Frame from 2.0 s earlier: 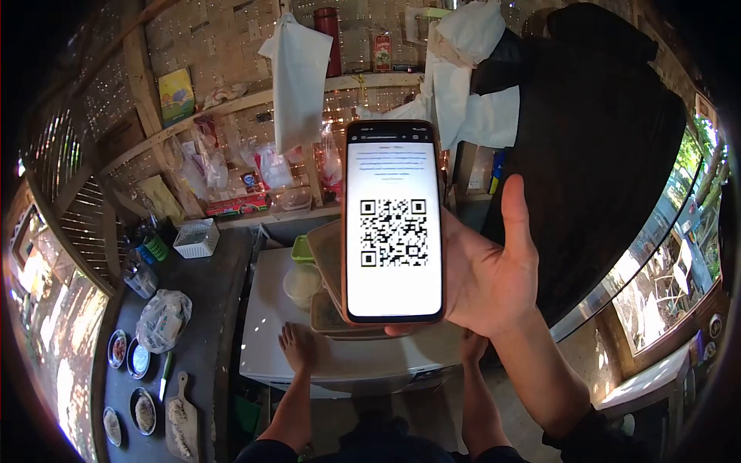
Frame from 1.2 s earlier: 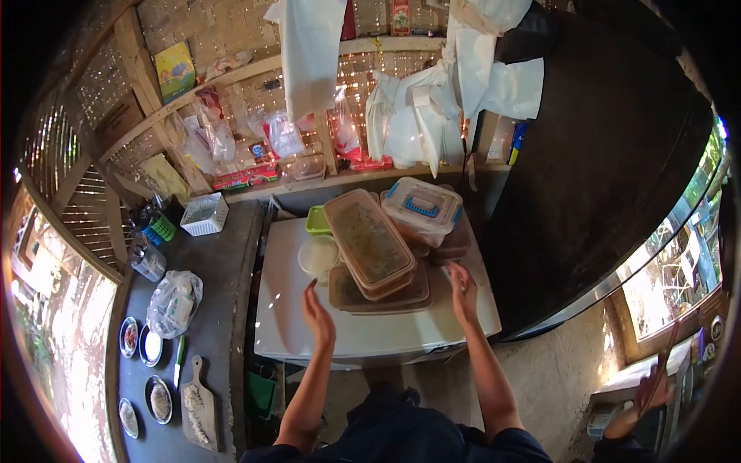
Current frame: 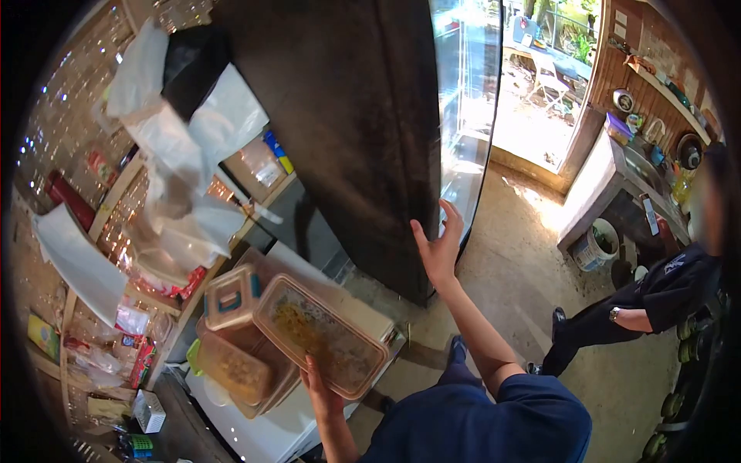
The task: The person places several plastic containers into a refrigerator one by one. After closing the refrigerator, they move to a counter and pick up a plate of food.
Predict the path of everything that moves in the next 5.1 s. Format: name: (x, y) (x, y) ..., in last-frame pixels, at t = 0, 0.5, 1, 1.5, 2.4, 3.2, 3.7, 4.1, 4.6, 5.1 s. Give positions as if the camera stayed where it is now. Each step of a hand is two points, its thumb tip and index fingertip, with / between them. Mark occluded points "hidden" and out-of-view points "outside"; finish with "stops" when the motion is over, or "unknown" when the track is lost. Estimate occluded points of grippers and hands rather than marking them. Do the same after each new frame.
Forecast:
clear container of chopped yellow and green vegetables: (321, 336) (452, 238) (456, 246) (484, 201) (480, 73) (410, 77) (418, 72) (409, 71) stops
black-framed glass refrigerator door: (465, 116) (447, 94) (440, 101) (557, 110) (564, 120) stops
left hand: (306, 359)/(311, 341) (401, 293)/(400, 282) (413, 290)/(413, 276) (455, 229)/(451, 220) (447, 88)/(446, 93) (380, 77)/(381, 81) (394, 71)/(392, 75) (452, 174)/(450, 181) (245, 398)/(244, 400) (248, 409)/(245, 402)
right hand: (416, 224)/(440, 204) (435, 201)/(450, 172) (440, 211)/(462, 177) (551, 238)/(565, 221) (523, 114)/(522, 103) (424, 64)/(420, 60) (430, 62)/(427, 57) (482, 147)/(469, 151) (287, 342)/(282, 338) (247, 382)/(250, 379)

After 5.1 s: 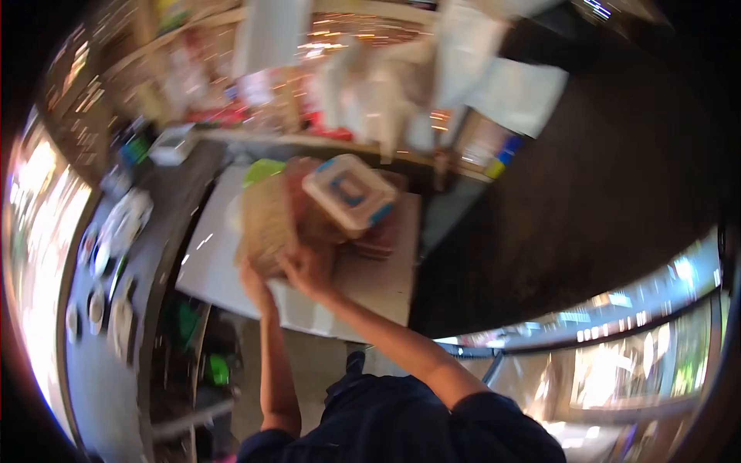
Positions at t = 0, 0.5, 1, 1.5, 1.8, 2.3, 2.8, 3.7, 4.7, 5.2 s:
clear container of yellow chunks: (267, 222) (332, 282) (541, 390) (636, 296) (636, 265) (630, 251) stops
clear container of chopped greens: (317, 271) (317, 271) (317, 271) (317, 271) (317, 271) (317, 271) (317, 271) (280, 260) (395, 328) (581, 379)
left hand: (248, 264)/(251, 254) (268, 290)/(288, 262) (541, 364)/(535, 346) (641, 318)/(639, 292) (652, 268)/(640, 252) (643, 248)/(637, 234) (642, 312)/(641, 304) (287, 277)/(270, 285) (312, 327)/(317, 300) (565, 369)/(556, 333)
right hand: (280, 258)/(283, 256) (432, 311)/(414, 287) (583, 416)/(577, 404) (649, 332)/(643, 322) (655, 271)/(643, 271) (645, 253)/(644, 253) (641, 312)/(641, 309) (315, 264)/(326, 250) (437, 352)/(445, 322) (582, 408)/(572, 394)

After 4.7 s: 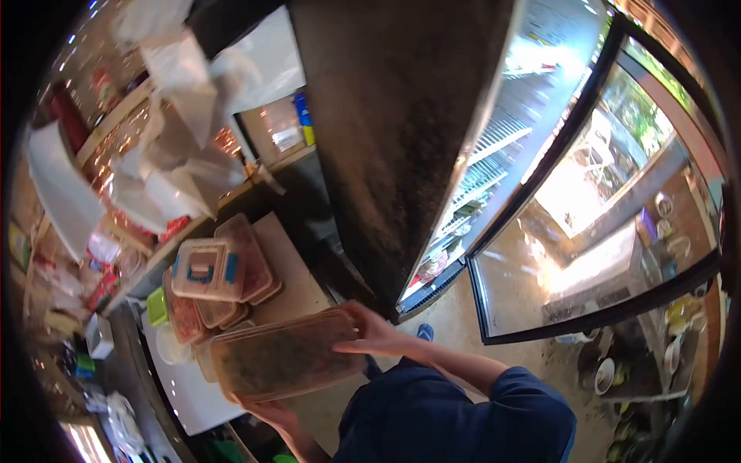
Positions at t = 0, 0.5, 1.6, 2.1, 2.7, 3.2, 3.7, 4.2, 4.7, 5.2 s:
clear container of chopped greens: (287, 357) (528, 245) (466, 101) stops
clear container of green vegetable strips: (206, 360) (206, 360) (206, 360) (206, 360) (206, 360) (225, 355) (289, 353) (492, 298) (544, 149) (499, 99)
left hand: (237, 401)/(232, 376) (491, 257)/(455, 229) (427, 94)/(424, 91) (524, 161)/(505, 138) (227, 381)/(223, 381) (208, 381)/(210, 379) (249, 384)/(247, 379) (437, 288)/(421, 270) (540, 174)/(499, 148) (466, 91)/(453, 92)
right hand: (337, 349)/(331, 313) (560, 262)/(538, 257) (482, 102)/(481, 100) (553, 151)/(540, 139) (275, 331)/(274, 320) (242, 348)/(242, 332) (327, 326)/(320, 316) (534, 296)/(514, 290) (565, 184)/(549, 172) (512, 86)/(497, 91)

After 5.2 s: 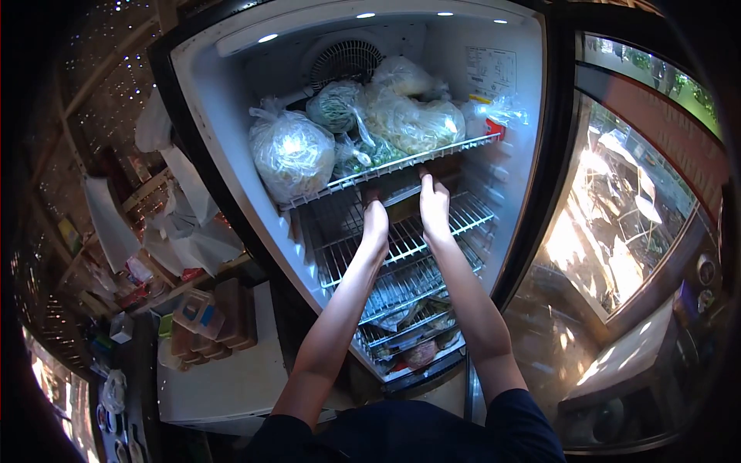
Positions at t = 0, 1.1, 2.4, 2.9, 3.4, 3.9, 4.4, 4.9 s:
container with blue handle and clips: (198, 313) (198, 313) (198, 313) (198, 310) (199, 313) (303, 384) (378, 257) (361, 231)
left hand: (372, 189)/(376, 189) (369, 183)/(360, 167) (212, 344)/(221, 340) (194, 322)/(196, 325) (192, 339)/(196, 330) (292, 437)/(297, 398) (341, 283)/(357, 270) (327, 238)/(356, 231)
right hand: (427, 173)/(420, 181) (400, 164)/(417, 168) (252, 333)/(254, 337) (198, 305)/(205, 301) (201, 322)/(213, 307) (308, 424)/(334, 387) (398, 283)/(416, 272) (384, 219)/(395, 221)

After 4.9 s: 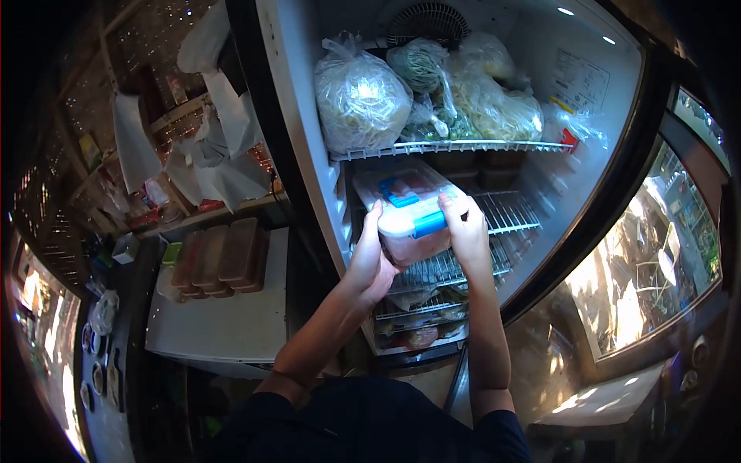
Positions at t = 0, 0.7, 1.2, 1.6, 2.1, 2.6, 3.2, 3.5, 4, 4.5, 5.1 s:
container with blue handle and clips: (411, 204) (393, 182) (383, 169) hidden hidden hidden hidden hidden (389, 168) stops
clear container of chopped red onion: (240, 250) (240, 250) (240, 250) (240, 250) (240, 250) (234, 249) (249, 272) (313, 364) (468, 307) (474, 234) (468, 238)
left hand: (378, 203)/(408, 203) (380, 176)/(383, 172) (364, 156)/(360, 156) (401, 231)/(381, 199) (228, 288)/(226, 286) (225, 278)/(223, 280) (212, 279)/(232, 280) (256, 318)/(281, 326) (428, 342)/(433, 311) (475, 241)/(468, 238) unknown
right hand: (443, 198)/(450, 202) (417, 178)/(422, 184) (404, 153)/(400, 153) (420, 206)/(426, 191) (254, 290)/(261, 285) (235, 266)/(247, 269) (273, 288)/(276, 285) (370, 372)/(363, 366) (497, 350)/(492, 337) (498, 232)/(493, 232) (494, 223)/(492, 222)

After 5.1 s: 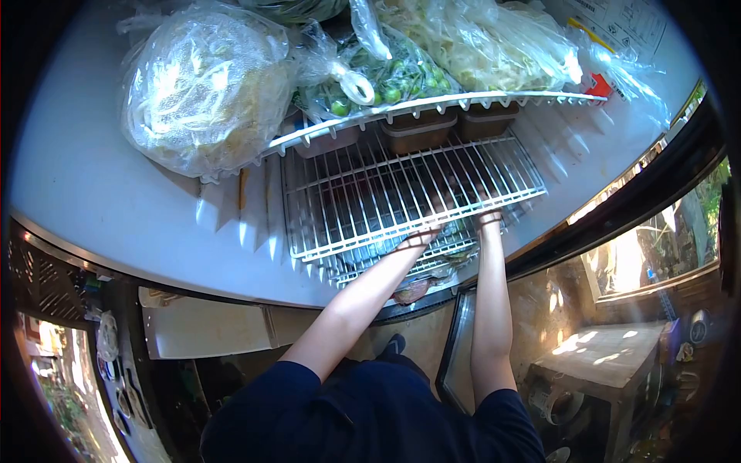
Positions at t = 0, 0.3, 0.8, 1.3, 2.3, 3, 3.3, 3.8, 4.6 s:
clear container of small round food: (222, 273) (222, 273) (222, 273) (209, 249) (274, 336) (433, 289) (418, 231) (404, 197) hidden
right hand: (483, 176)/(480, 172) (479, 185)/(480, 177) (305, 340)/(311, 344) (218, 274)/(232, 263) (296, 358)/(297, 351) (463, 346)/(461, 330) (449, 242)/(442, 237) (429, 186)/(436, 181) (381, 313)/(375, 313)

